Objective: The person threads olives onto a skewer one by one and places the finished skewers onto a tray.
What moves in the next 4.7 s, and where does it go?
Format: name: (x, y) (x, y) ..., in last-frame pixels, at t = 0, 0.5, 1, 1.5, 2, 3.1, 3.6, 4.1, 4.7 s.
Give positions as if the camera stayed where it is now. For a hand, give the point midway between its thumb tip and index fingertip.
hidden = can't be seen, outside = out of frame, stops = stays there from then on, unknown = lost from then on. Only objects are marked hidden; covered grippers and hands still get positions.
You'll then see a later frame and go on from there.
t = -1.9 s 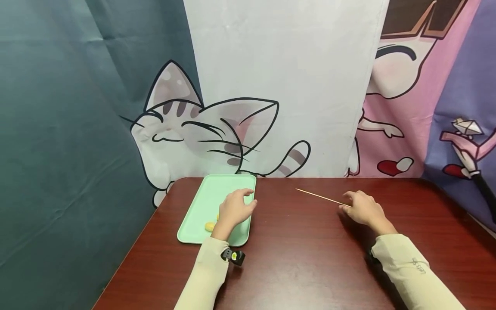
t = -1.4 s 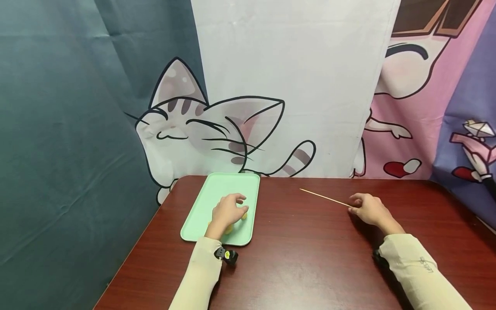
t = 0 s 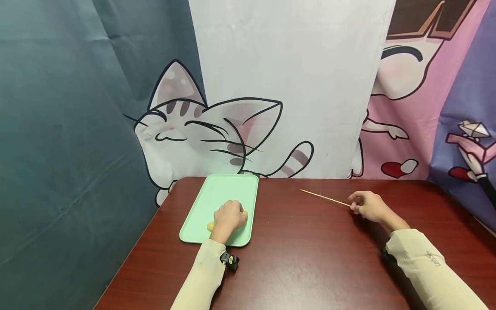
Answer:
thin wooden skewer: (327, 198) (329, 198) (330, 200) (333, 199) (339, 201) (320, 208) (318, 209) (318, 212) (315, 212)
yellow-green olive: (245, 214) (246, 214) (247, 212) (259, 205) (270, 202) (278, 203) (280, 203) (283, 206) (283, 207)
left hand: (242, 214) (246, 214) (247, 214) (260, 209) (271, 206) (279, 205) (281, 206) (284, 209) (285, 208)
right hand: (350, 206) (354, 209) (357, 210) (365, 211) (373, 214) (360, 220) (357, 220) (356, 224) (353, 225)

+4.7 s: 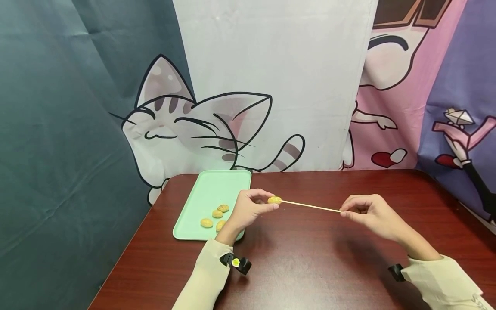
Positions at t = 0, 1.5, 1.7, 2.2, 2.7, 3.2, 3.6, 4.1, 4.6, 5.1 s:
thin wooden skewer: (306, 205) (298, 202) (296, 201) (292, 200) (288, 200) (285, 199) (281, 198) (278, 198) stops
yellow-green olive: (274, 201) (278, 199) (278, 198) (279, 199) (281, 199) (282, 200) (284, 201) stops
left hand: (276, 202) (279, 201) (280, 200) (281, 200) (282, 201) (284, 202) (286, 202) stops
right hand: (342, 216) (334, 212) (332, 212) (326, 211) (323, 210) (318, 210) (314, 209) (311, 208) (309, 207) (307, 206)

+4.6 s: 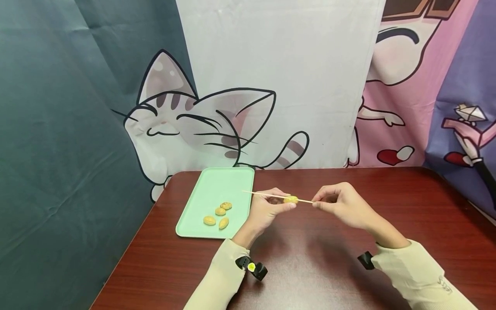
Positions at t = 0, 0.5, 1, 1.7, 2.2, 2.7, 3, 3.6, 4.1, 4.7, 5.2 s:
right hand: (314, 207) (312, 205) (311, 207) (325, 203) (326, 206) (326, 208) (325, 208) (323, 209) (317, 210) (313, 204) (311, 201)

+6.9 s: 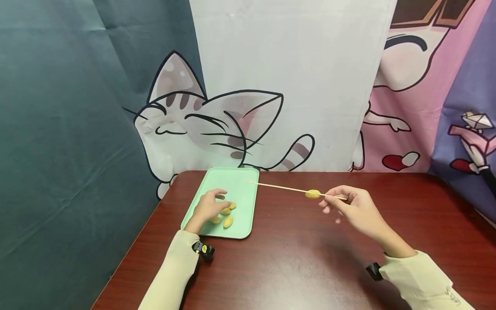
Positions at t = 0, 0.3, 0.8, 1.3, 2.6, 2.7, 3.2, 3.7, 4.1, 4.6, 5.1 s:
thin wooden skewer: (295, 189) (294, 193) (296, 195) (301, 199) (315, 200) stops
yellow-green olive: (312, 194) (312, 197) (314, 199) (319, 202) (333, 203) (334, 203) stops
yellow-green olive: (232, 206) (232, 206) (232, 205) (234, 203) (255, 196) (255, 196) (257, 197) (258, 197) (260, 197) (263, 199) (265, 200)
left hand: (228, 198) (229, 201) (230, 203) (233, 204) (254, 199) (254, 199) (256, 198) (257, 199) (257, 199) (261, 201) (263, 202)
right hand: (325, 199) (325, 202) (327, 203) (332, 206) (348, 207) (349, 208) (353, 207) (352, 208) stops

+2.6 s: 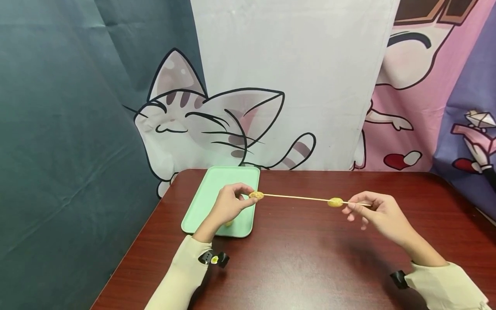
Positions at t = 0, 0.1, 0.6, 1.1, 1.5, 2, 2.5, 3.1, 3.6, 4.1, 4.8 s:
yellow-green olive: (257, 195) (257, 196) (258, 196) (259, 196) (261, 197) (264, 198) (266, 200) (267, 196) (269, 196) (273, 193) (274, 193)
left hand: (255, 198) (255, 198) (257, 197) (258, 198) (258, 198) (262, 200) (264, 201) (264, 197) (268, 197) (272, 194) (274, 193)

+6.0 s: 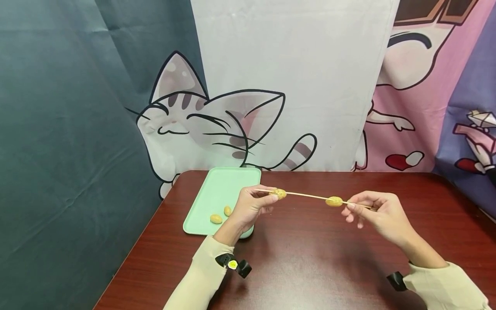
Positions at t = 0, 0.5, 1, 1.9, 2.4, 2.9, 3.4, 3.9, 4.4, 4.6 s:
thin wooden skewer: (314, 196) (313, 198) hidden hidden (306, 196) (306, 197) (305, 197) stops
yellow-green olive: (334, 201) (333, 202) hidden hidden (327, 201) (325, 201) (324, 202) stops
yellow-green olive: (279, 194) (281, 195) (282, 195) (284, 195) (285, 195) (288, 196) (291, 197) (295, 198) (298, 199) (299, 199)
left hand: (277, 195) (278, 196) (280, 196) (282, 196) (283, 196) (285, 197) (289, 197) (292, 198) (295, 199) (296, 200)

